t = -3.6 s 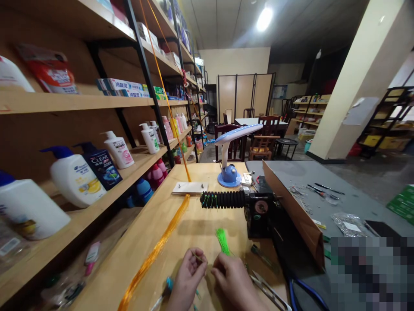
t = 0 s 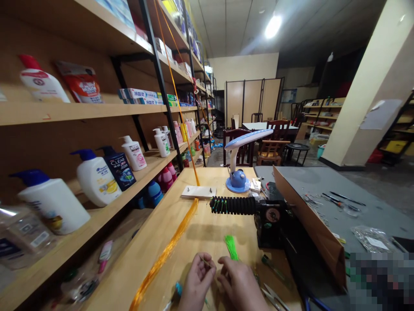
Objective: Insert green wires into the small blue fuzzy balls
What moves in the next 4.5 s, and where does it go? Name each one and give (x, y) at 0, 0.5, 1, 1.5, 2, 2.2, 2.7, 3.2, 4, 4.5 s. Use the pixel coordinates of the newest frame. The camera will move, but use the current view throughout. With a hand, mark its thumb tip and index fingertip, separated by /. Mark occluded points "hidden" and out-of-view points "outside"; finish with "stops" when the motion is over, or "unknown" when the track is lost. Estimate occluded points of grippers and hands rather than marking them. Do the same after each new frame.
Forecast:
thin green wire: (214, 268) (215, 268) (215, 290) (215, 281) (217, 281) (215, 278) (213, 270) (215, 268) (221, 256) (227, 253)
left hand: (216, 265)/(211, 261) (216, 263)/(211, 260) (221, 290)/(215, 285) (219, 277)/(213, 274) (218, 276)/(213, 271) (217, 274)/(212, 270) (215, 265)/(210, 261) (215, 264)/(209, 259) (224, 281)/(221, 276) (233, 275)/(234, 265)
right hand: (223, 274)/(217, 270) (222, 271)/(219, 279) unknown

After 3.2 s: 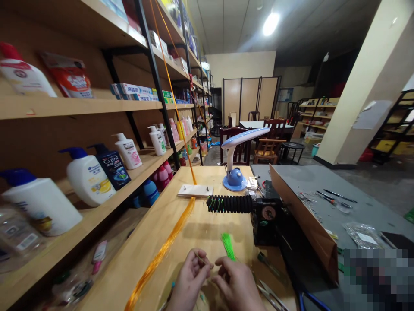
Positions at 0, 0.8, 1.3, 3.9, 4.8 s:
thin green wire: (212, 266) (218, 254) (224, 251) (214, 243) (215, 240)
left hand: (212, 262)/(206, 258) (221, 279)/(218, 274) (230, 272)/(231, 263) (216, 233)/(212, 236) (216, 232)/(212, 234)
right hand: (216, 274)/(213, 272) (219, 252)/(216, 251) (223, 246)/(225, 255) unknown

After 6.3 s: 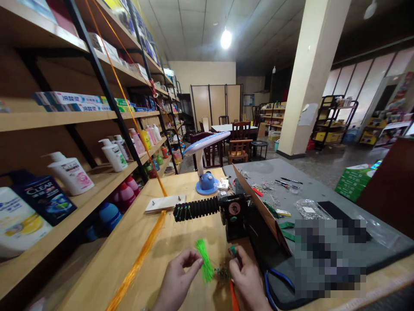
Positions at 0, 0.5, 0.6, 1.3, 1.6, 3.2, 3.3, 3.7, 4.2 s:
translucent green lighter: (234, 255) (198, 282) (198, 283) hidden hidden (220, 264) stops
thin green wire: (202, 260) (190, 247) (190, 247) (191, 246) (193, 249) (207, 265) stops
left hand: (205, 256)/(202, 263) (191, 242)/(189, 248) (190, 242)/(188, 246) (193, 242)/(190, 247) (195, 246)/(191, 252) (205, 263)/(204, 270) stops
right hand: (231, 258)/(228, 258) (184, 290)/(185, 284) (183, 289)/(184, 287) unknown

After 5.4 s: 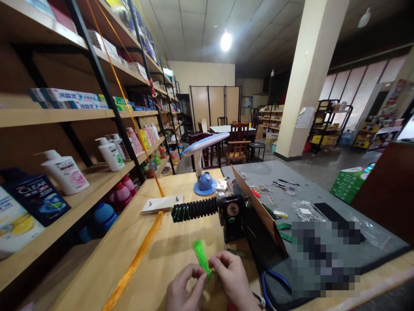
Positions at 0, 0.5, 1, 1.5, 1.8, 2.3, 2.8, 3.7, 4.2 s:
small blue fuzzy ball: hidden outside outside (150, 307) (175, 298) (178, 298) (179, 298) (177, 297) (172, 299)
thin green wire: (208, 270) (199, 272) (200, 271) (188, 294) (187, 300) (185, 301) (189, 302) (186, 303) (185, 303)
left hand: (206, 272)/(205, 280) (198, 272)/(201, 277) outside/(139, 310) outside/(156, 308) (180, 305)/(182, 307) (185, 305)/(182, 296) (188, 299)/(190, 303) (189, 294)/outside (186, 295)/(183, 310)
right hand: (208, 256)/(208, 265) (201, 268)/(200, 272) (198, 263)/(200, 272) (186, 286)/(190, 294) (189, 290)/(189, 300) (186, 289)/(188, 299) (190, 288)/(193, 301) (182, 297)/(189, 309) (185, 294)/(190, 308)

